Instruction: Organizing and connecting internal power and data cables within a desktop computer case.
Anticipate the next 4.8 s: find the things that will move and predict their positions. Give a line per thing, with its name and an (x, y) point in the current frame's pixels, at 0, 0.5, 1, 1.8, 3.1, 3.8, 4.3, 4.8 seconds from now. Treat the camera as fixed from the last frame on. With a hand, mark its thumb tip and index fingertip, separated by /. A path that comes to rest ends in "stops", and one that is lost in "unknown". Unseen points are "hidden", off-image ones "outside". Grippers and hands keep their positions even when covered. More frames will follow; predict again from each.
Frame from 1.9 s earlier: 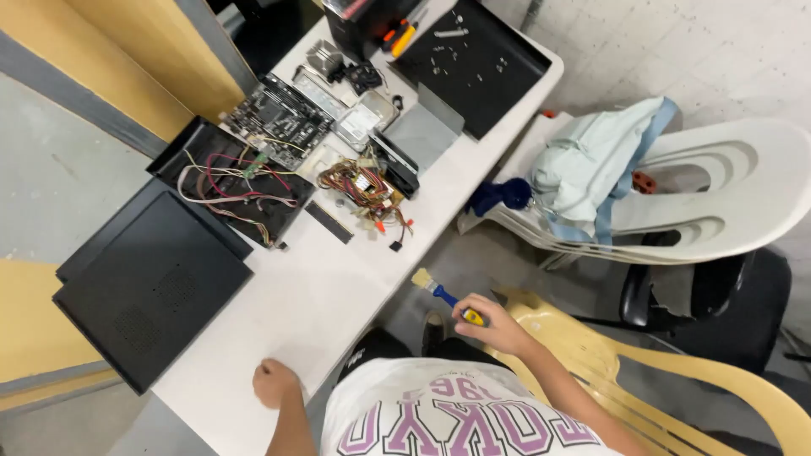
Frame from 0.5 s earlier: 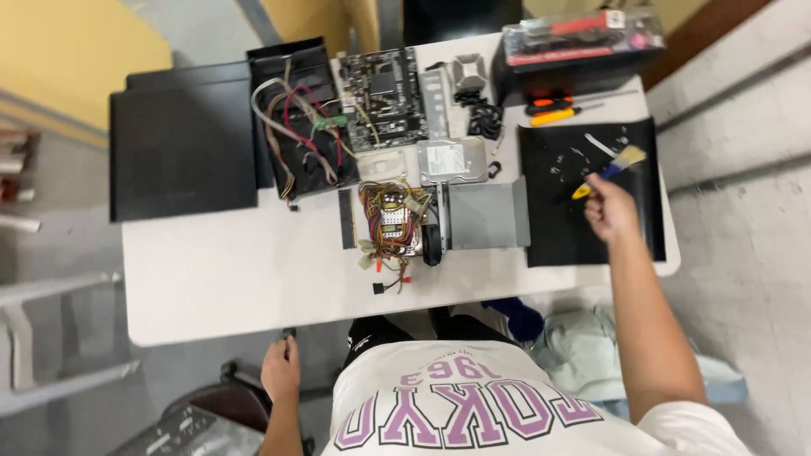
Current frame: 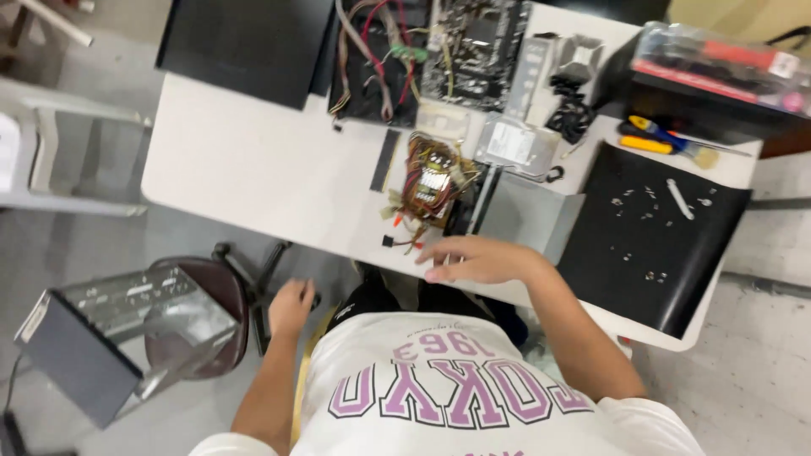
black open-sided computer case: (127, 339) (127, 339) (127, 339) outside outside outside outside outside
left hand: (310, 285)/(304, 301) (387, 234)/(408, 174) (160, 223)/(220, 208) (130, 375)/(92, 402) outside outside outside outside
right hand: (431, 267)/(416, 258) (460, 238)/(398, 157) (268, 270)/(256, 254) (168, 307)/(177, 297) outside outside (35, 348)/outside (98, 310)/outside

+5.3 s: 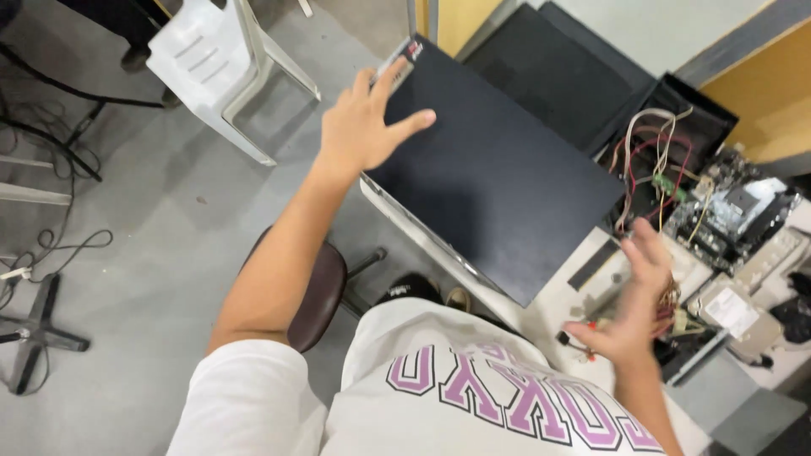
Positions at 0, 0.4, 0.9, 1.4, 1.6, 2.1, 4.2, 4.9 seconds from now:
black open-sided computer case: (488, 177) (471, 170) (448, 124) (443, 128) (465, 133) (462, 160) (532, 7) (530, 26)
left hand: (430, 115)/(401, 61) (344, 76)/(356, 62) (342, 58)/(360, 55) (328, 72)/(345, 70) (331, 98)/(347, 86) (342, 128)/(345, 103) outside (443, 164)/(443, 166)
right hand: (561, 325)/(622, 242) (504, 309)/(552, 270) (547, 198)/(507, 222) (532, 237)/(493, 248) (543, 270)/(529, 259) (494, 284)/(501, 275) (558, 25)/(568, 22) (486, 239)/(485, 242)

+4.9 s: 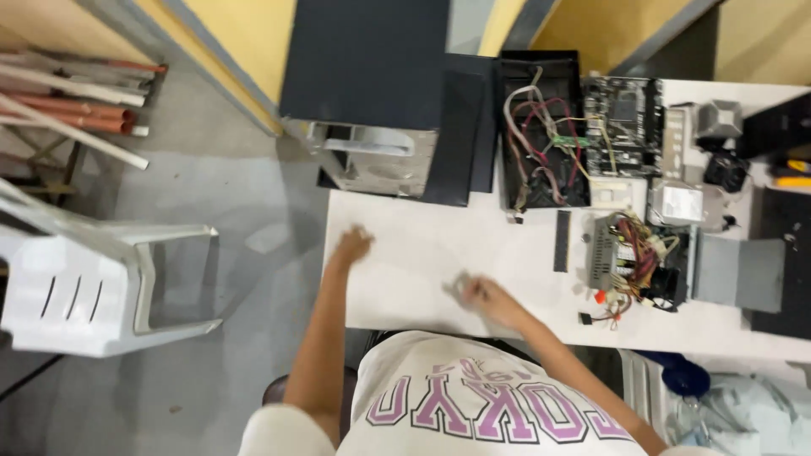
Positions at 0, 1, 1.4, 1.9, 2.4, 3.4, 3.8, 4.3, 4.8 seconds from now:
blue and yellow paintbrush: hidden hidden hidden hidden hidden outside outside outside (679, 226)
black plastic front panel: (542, 129) (542, 129) (542, 129) (536, 180) (518, 243) (524, 248) stops
left hand: (372, 238)/(372, 236) (520, 288)/(515, 304) (494, 205)/(493, 199) (489, 223)/(479, 208) (460, 294)/(460, 283) (459, 297)/(457, 288) (429, 357)/(424, 354) (417, 428)/(407, 417) (587, 280)/(588, 261)
right hand: (466, 296)/(465, 296) (598, 370)/(586, 361) (715, 341)/(700, 331) (662, 346)/(649, 338) (534, 341)/(541, 324) outside/(805, 254) (798, 198)/outside (804, 191)/outside unknown

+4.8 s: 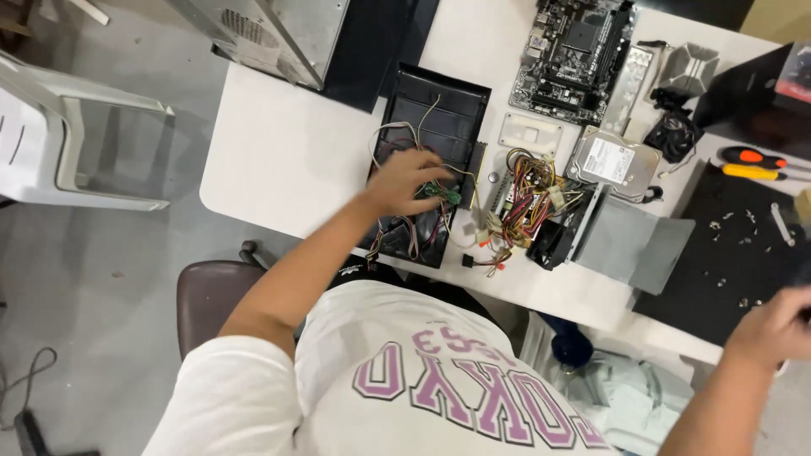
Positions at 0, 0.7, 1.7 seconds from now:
blue and yellow paintbrush: (580, 172) (319, 180) (334, 180)
green port board with ribbon cable: (442, 193) (442, 193) (427, 200)
red, black and white wires: (412, 222) (412, 222) (419, 174)
left hand: (441, 198)/(450, 178) (344, 184)/(337, 181) (420, 159)/(431, 156)

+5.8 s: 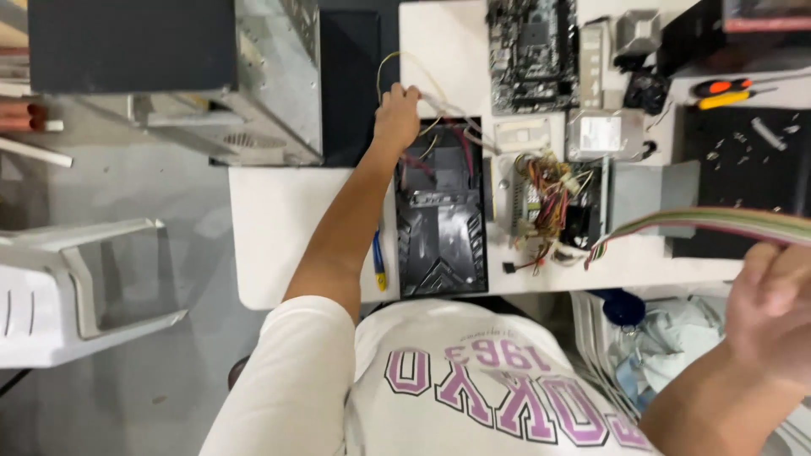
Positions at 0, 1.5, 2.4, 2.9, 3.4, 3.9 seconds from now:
green port board with ribbon cable: (767, 231) hidden (330, 142) (281, 168) (297, 149) (271, 171)
red, black and white wires: (444, 130) (317, 227) (312, 200) stops
thin yellow wire: (408, 82) (408, 118) stops
left hand: (411, 112)/(417, 91) (351, 212)/(318, 194) (343, 163)/(359, 152) (289, 176)/(305, 162) (322, 165)/(342, 159) (297, 186)/(313, 179)

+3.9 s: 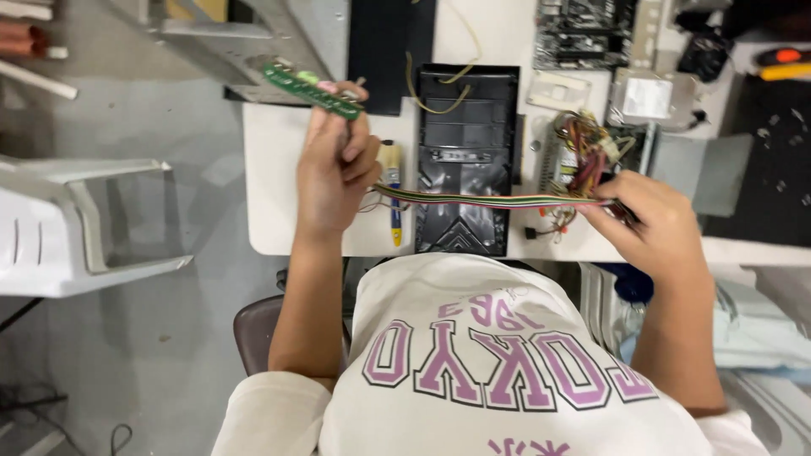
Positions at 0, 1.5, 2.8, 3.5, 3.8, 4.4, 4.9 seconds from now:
green port board with ribbon cable: (312, 90) (796, 50) (327, 112) (287, 118) (273, 98) (452, 113) (536, 131)
small flat metal bracket: hidden outside (465, 115) (574, 156) (711, 177) (539, 191) (424, 200)
left hand: (343, 107)/(360, 100) (783, 80)/(796, 86) (347, 131)/(353, 139) (308, 136)/(310, 141) (303, 116)/(303, 126) (423, 139)/(435, 111) (469, 149)/(467, 92)
right hand: (581, 207)/(599, 205) outside (470, 136)/(482, 118) (596, 159)/(633, 171) (697, 190)/(742, 209) (472, 165)/(474, 146) (545, 171)/(600, 115)

